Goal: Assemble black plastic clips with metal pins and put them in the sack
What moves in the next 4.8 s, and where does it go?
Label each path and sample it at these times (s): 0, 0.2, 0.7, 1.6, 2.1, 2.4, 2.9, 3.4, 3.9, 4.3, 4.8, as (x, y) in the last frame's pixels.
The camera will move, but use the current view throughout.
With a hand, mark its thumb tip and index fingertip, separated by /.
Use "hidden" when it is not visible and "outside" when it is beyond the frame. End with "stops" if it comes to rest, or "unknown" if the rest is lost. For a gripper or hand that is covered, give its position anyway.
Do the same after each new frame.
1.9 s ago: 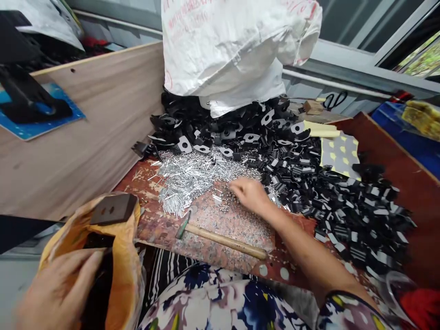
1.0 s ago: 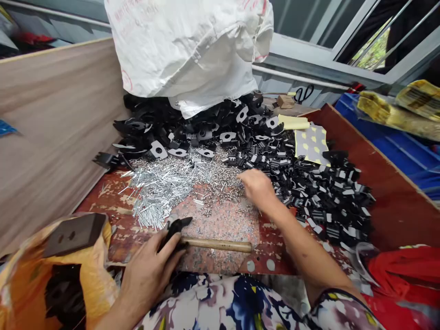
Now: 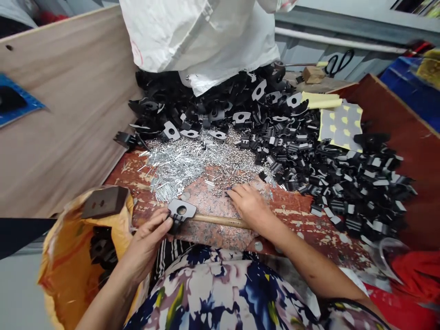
black clip plate with hole: (181, 212) (190, 213) (211, 211) (213, 202) (219, 208) (218, 209) (226, 212) (211, 211) (197, 208) (192, 215) (159, 240)
small black clip lever: (229, 192) (231, 189) (212, 219) (212, 211) (209, 214) (208, 216) (218, 219) (198, 220) (190, 222) (188, 219) hidden
thin metal pin: hidden hidden hidden hidden hidden hidden hidden (258, 199) (194, 218) (198, 217) hidden
left hand: (174, 218)/(175, 221) (183, 221)/(185, 226) (213, 220)/(216, 220) (215, 214)/(212, 220) (218, 218)/(213, 227) (213, 217)/(206, 227) (224, 220)/(211, 229) (197, 206)/(201, 214) (194, 205)/(195, 212) (190, 227)/(184, 221) (154, 233)/(164, 234)
right hand: (237, 197)/(229, 196) (235, 193)/(227, 192) (221, 210)/(207, 207) (249, 186)/(246, 190) (226, 229)/(211, 212) (273, 204)/(265, 200) (282, 198)/(273, 192) (265, 203)/(262, 202) (201, 218)/(196, 222) (198, 220)/(199, 228) (216, 221)/(220, 218)

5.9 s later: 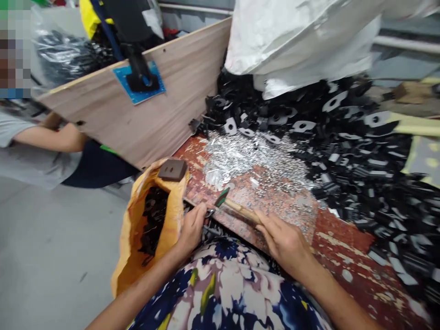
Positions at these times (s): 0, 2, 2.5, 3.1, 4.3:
black clip plate with hole: (272, 138) (279, 136) (255, 214) (243, 211) (258, 207)
small black clip lever: hidden hidden hidden (282, 209) (258, 215)
left hand: (204, 208)/(204, 221) (211, 200)/(208, 196) (250, 207)/(246, 207) (237, 202)/(236, 203) (260, 212)/(259, 218)
right hand: (257, 228)/(250, 211) (282, 146)/(273, 146) (314, 205)/(306, 194) (288, 214)/(277, 208) (264, 214)/(257, 206)

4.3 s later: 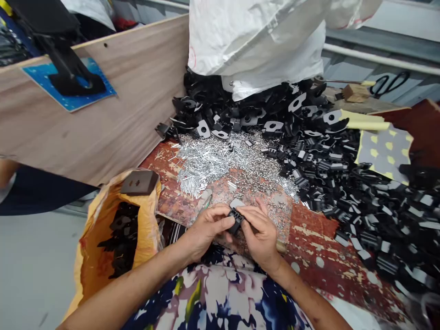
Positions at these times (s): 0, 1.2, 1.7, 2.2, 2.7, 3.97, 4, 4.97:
small hammer with wooden handle: (242, 223) (242, 223) (242, 223) (242, 223) (242, 223) (242, 223) (242, 223) (224, 234)
black clip plate with hole: (235, 214) (214, 200) (215, 204) (212, 208) (212, 207) (203, 204) (202, 205) (181, 230)
small black clip lever: (235, 223) (212, 209) (213, 215) (205, 214) (205, 214) (196, 215) (195, 216) hidden
left hand: (236, 220)/(237, 225) (215, 213)/(213, 219) (218, 214)/(204, 226) (209, 214)/(201, 223) (209, 214)/(198, 224) (190, 210)/(195, 210) (191, 215)/(194, 210) (177, 221)/(178, 235)
right hand: (242, 219)/(234, 213) (249, 181)/(247, 184) (232, 217)/(223, 208) (242, 214)/(239, 215) (233, 174)/(229, 177) (202, 217)/(199, 224) (203, 219)/(199, 225) (230, 235)/(213, 219)

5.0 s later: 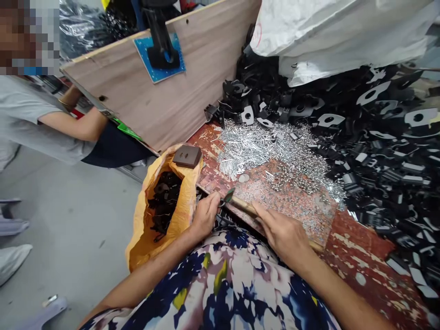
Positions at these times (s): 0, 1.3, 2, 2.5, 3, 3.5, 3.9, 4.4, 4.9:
small hammer with wooden handle: (267, 217) (281, 213) stops
black clip plate with hole: (331, 120) (339, 116) (268, 188) (257, 176) (262, 178) (314, 196) (327, 188) (310, 164) (293, 205)
small black clip lever: hidden hidden hidden (346, 153) (306, 198) (308, 212) (320, 214) (315, 213) (282, 215)
left hand: (218, 196)/(217, 209) (219, 191)/(219, 187) (259, 201)/(255, 209) (246, 182)/(246, 182) (252, 183)/(245, 179) (310, 193)/(307, 199) (316, 187)/(309, 190) (292, 160)/(289, 164) (286, 216)/(283, 221)
right hand: (271, 221)/(258, 201) (326, 134)/(315, 133) (324, 153)/(319, 148) (359, 146)/(346, 146) (310, 198)/(301, 198) (315, 217)/(305, 212) (338, 222)/(322, 221) (309, 210)/(319, 214) (293, 208)/(281, 203)

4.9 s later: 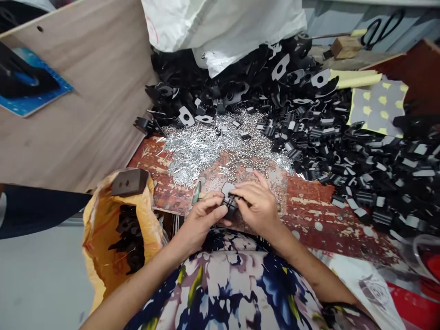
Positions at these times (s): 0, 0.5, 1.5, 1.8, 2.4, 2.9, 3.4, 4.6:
small hammer with wooden handle: (234, 202) (234, 202) (234, 202) (234, 202) (234, 202) (234, 202) hidden (226, 212)
black clip plate with hole: (229, 196) (228, 200) (210, 200) (210, 201) (212, 196) (199, 193) (202, 191) (183, 215)
small black clip lever: (230, 206) (228, 211) (205, 211) (206, 212) (203, 204) (188, 203) (196, 205) hidden
thin metal pin: hidden hidden hidden hidden hidden (219, 169) (198, 203) hidden
left hand: (230, 208)/(232, 212) (230, 209)/(234, 215) (206, 211)/(203, 216) (207, 211)/(204, 218) (208, 204)/(199, 217) (181, 193)/(191, 195) (194, 193)/(202, 196) (175, 210)/(183, 220)
right hand: (241, 195)/(228, 196) (234, 200)/(224, 200) (246, 198)/(243, 201) (236, 193)/(232, 197) (218, 175)/(214, 180) (222, 166)/(219, 169) (206, 198)/(201, 204) (238, 221)/(220, 203)

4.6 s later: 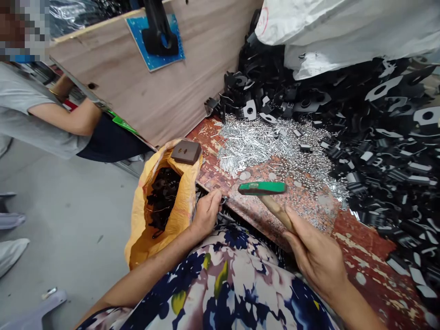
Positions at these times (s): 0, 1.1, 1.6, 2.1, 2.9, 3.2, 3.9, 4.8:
black clip plate with hole: (223, 201) (204, 205) hidden hidden hidden hidden hidden hidden
black clip plate with hole: hidden hidden (371, 133) (364, 132) (253, 195) (275, 189) (276, 198) (275, 216)
small black clip lever: hidden hidden hidden hidden (339, 152) (321, 181) (274, 208) (269, 226)
left hand: (219, 193)/(221, 205) (204, 191)/(208, 189) unknown
right hand: (285, 231)/(282, 207) (279, 221)/(270, 207) (370, 144)/(353, 140) (349, 150)/(337, 149) (351, 156)/(340, 151) (331, 181)/(316, 174) (281, 212)/(272, 198) (281, 239)/(283, 225)

